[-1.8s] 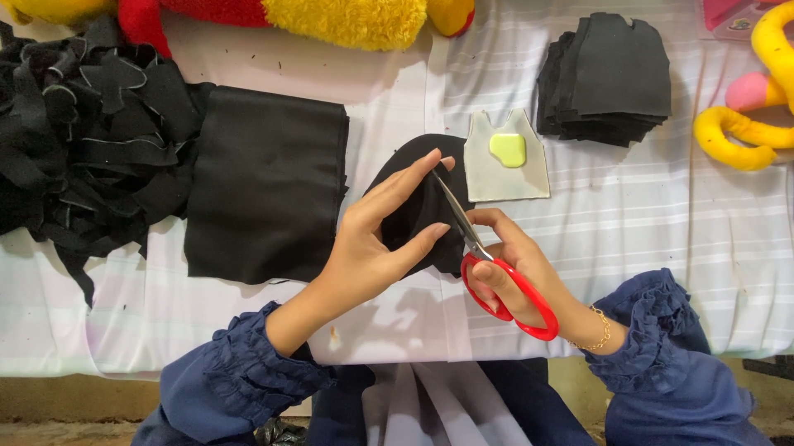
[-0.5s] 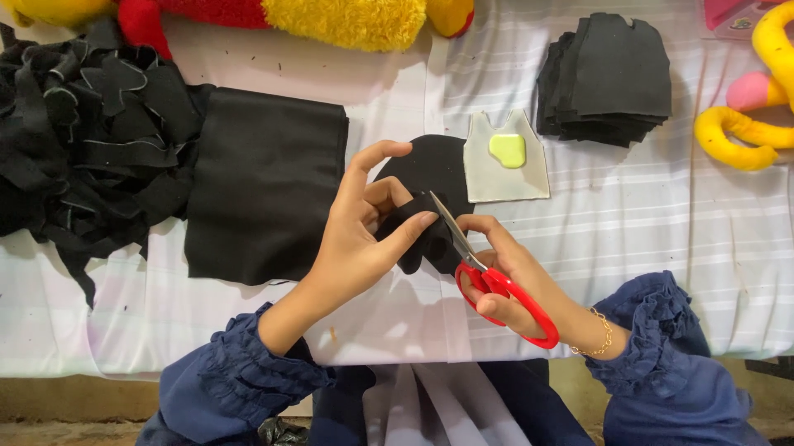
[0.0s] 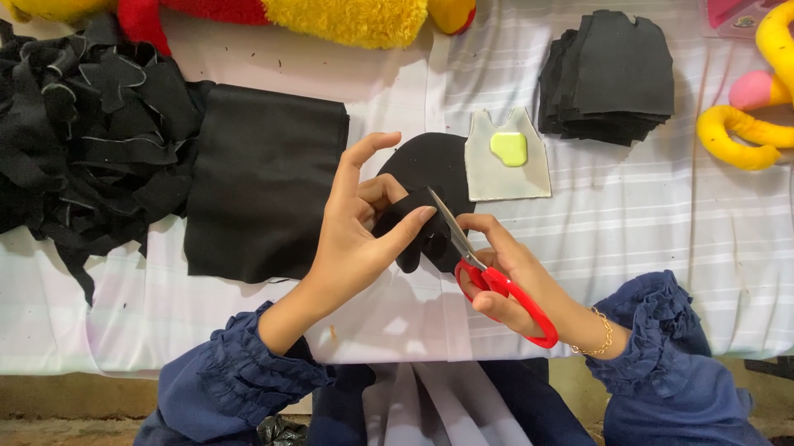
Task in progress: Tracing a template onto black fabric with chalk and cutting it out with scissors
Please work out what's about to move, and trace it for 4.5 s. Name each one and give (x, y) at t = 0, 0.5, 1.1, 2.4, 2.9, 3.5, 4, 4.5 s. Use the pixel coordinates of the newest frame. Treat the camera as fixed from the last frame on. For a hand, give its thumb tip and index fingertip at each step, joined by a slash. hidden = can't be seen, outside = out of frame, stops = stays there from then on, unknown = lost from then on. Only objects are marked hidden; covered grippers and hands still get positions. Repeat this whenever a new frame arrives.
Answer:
red-handled scissors: (484, 274) (483, 271) (474, 251) (472, 254) (472, 254) (469, 259) (563, 261) (568, 276)
curved black fabric remnant: (432, 183) (432, 184) (432, 184) (414, 183) (414, 183) (427, 192) (438, 207) (435, 197)
small black fabric cutout: (406, 224) (406, 224) (402, 221) (610, 29) (617, 55) (617, 68) stops
left hand: (430, 210)/(399, 140) (431, 212)/(398, 137) (424, 204)/(398, 141) (437, 220)/(450, 191) (442, 227)/(455, 202) (416, 223)/(420, 208) (430, 214)/(431, 206) (403, 194)/(408, 186)
right hand: (477, 304)/(449, 236) (470, 281)/(449, 238) (456, 253)/(472, 222) (639, 44)/(620, 39) (621, 96)/(614, 93) (479, 281)/(483, 225) (517, 249)/(526, 193) (482, 196)/(459, 187)

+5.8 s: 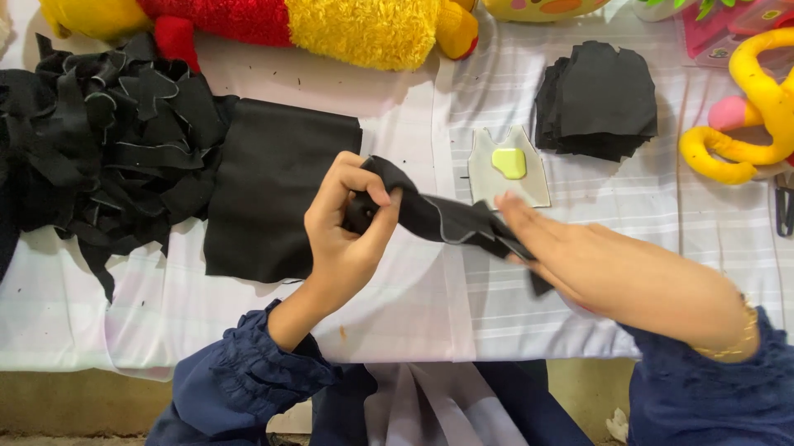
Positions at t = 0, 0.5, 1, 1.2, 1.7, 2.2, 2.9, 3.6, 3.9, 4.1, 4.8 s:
curved black fabric remnant: (444, 221) (448, 219) (429, 172) (435, 200) (433, 232) (438, 237) stops
white vest-shaped template: (509, 175) (509, 175) (509, 175) (509, 175) (509, 175) (509, 175) (514, 178) (513, 195) (521, 190) (499, 175) (428, 261)
yellow-green tailor's chalk: (509, 162) (509, 162) (509, 162) (509, 162) (509, 162) (505, 162) hidden hidden hidden (557, 204) (557, 204)
left hand: (393, 190)/(380, 205) (361, 158)/(376, 145) (362, 249)/(399, 231) (370, 293)/(381, 293) (385, 363)/(364, 344) (450, 315)/(459, 223) (454, 314)/(441, 224) (445, 301)/(443, 228) (446, 304)/(439, 222) (416, 314)/(419, 206) (410, 308)/(413, 213)
right hand: (562, 274)/(502, 202) (569, 176)/(494, 159) (527, 224)/(482, 215) (532, 259)/(494, 257) (528, 307)/(507, 304) (511, 184)/(496, 167) (494, 203)/(531, 152) (499, 224)/(538, 139) (540, 168)/(550, 159) (543, 173)/(571, 193) (458, 236)/(459, 215)

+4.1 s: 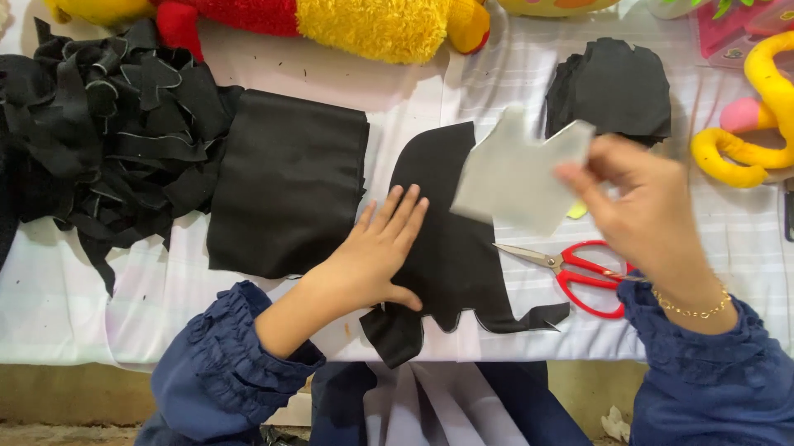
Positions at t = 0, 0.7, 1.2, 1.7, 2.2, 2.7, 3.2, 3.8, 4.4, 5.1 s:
white vest-shaped template: (519, 173) (437, 259) (444, 259) (451, 257) stops
yellow-green tailor's chalk: (576, 207) (576, 207) (576, 207) (576, 207) (576, 207) (562, 203) (552, 201) (482, 199) (477, 203) (484, 198)
left hand: (420, 311)/(425, 202) (415, 305)/(419, 209) (423, 301)/(439, 233) (436, 299)/(444, 244) (436, 299)/(449, 255) (436, 298)/(447, 259) (458, 303)/(445, 262) (460, 286)/(473, 252) (461, 284)/(486, 253) (457, 287)/(483, 252)
right hand: (556, 171)/(583, 192) (465, 233)/(466, 212) (554, 258)/(525, 235) (505, 287)/(490, 240) (551, 231)/(558, 214) (559, 221)/(576, 201) (543, 212)/(541, 194) (477, 192)/(486, 210) (473, 201)/(483, 214) (487, 205)/(486, 198)

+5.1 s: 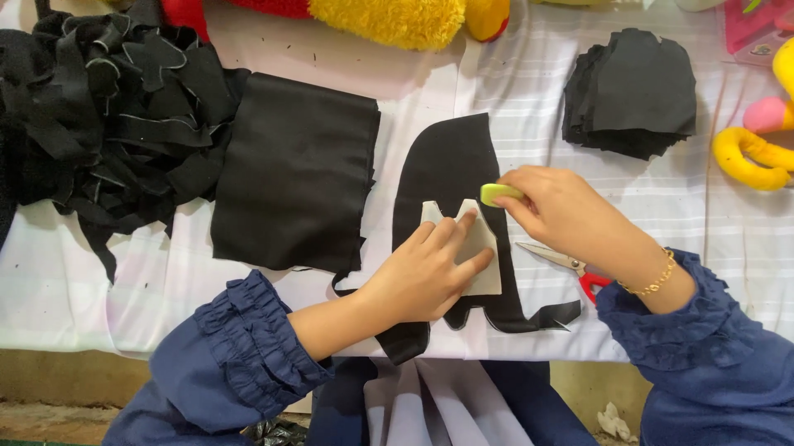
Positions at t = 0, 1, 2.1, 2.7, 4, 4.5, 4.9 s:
yellow-green tailor's chalk: (499, 195) (478, 194) (461, 207) (453, 225) (462, 204) (468, 198) (465, 187)
left hand: (465, 284)/(493, 250) (464, 283)/(495, 250) (459, 288)/(486, 256) (458, 288)/(487, 255) (458, 290)/(482, 257) (462, 281)/(462, 250) (466, 283)/(438, 233)
right hand: (499, 202)/(498, 195) (482, 198)/(483, 192) (480, 198)/(467, 201) (482, 217)/(467, 224) (485, 204)/(469, 202) (472, 199)/(474, 197) (468, 188)/(466, 184)

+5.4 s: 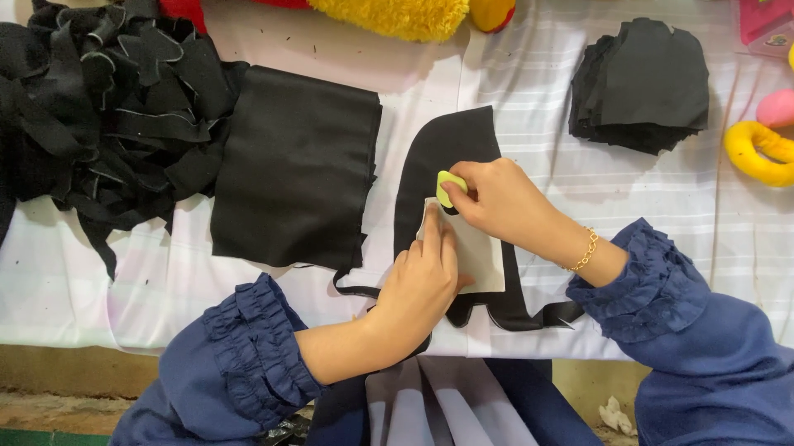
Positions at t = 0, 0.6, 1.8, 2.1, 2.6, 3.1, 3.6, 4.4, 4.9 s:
yellow-green tailor's chalk: (450, 188) (443, 210) (421, 189) (431, 184) (422, 206) (411, 239) (479, 177) (513, 231) (517, 270)
left hand: (468, 276)/(444, 227) (468, 278)/(444, 230) (466, 277)/(444, 228) (468, 278)/(449, 223) (466, 277)/(454, 225) (471, 281)/(446, 240) (463, 278)/(479, 237) (482, 289)/(482, 234) (484, 290)/(483, 236)
right hand: (452, 185)/(454, 187) (463, 209)/(446, 206) (426, 196)/(418, 184) (437, 189)/(432, 179) (446, 197)/(429, 201) (432, 234)/(422, 236) (480, 171)/(484, 183) (508, 228)/(520, 245) (512, 270)/(526, 290)

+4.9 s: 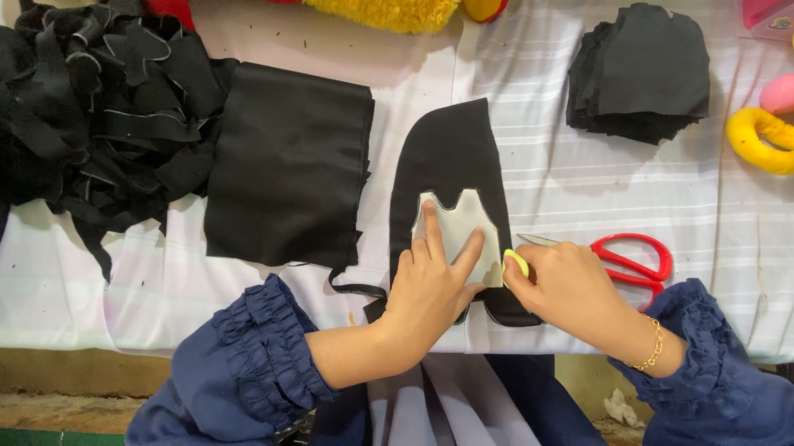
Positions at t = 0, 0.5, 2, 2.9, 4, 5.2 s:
yellow-green tailor's chalk: (515, 264) (497, 257) hidden (473, 210) (417, 296) (453, 294)
left hand: (481, 285)/(479, 230) (483, 285)/(478, 230) (465, 297)/(469, 291) (464, 280)/(471, 241) (411, 271)/(426, 267) (416, 285)/(441, 268)
right hand: (509, 264)/(524, 284) (503, 255)/(503, 258) (432, 241)/(437, 257) (486, 216)/(480, 211) (438, 304)/(433, 294) (477, 303)/(474, 296)

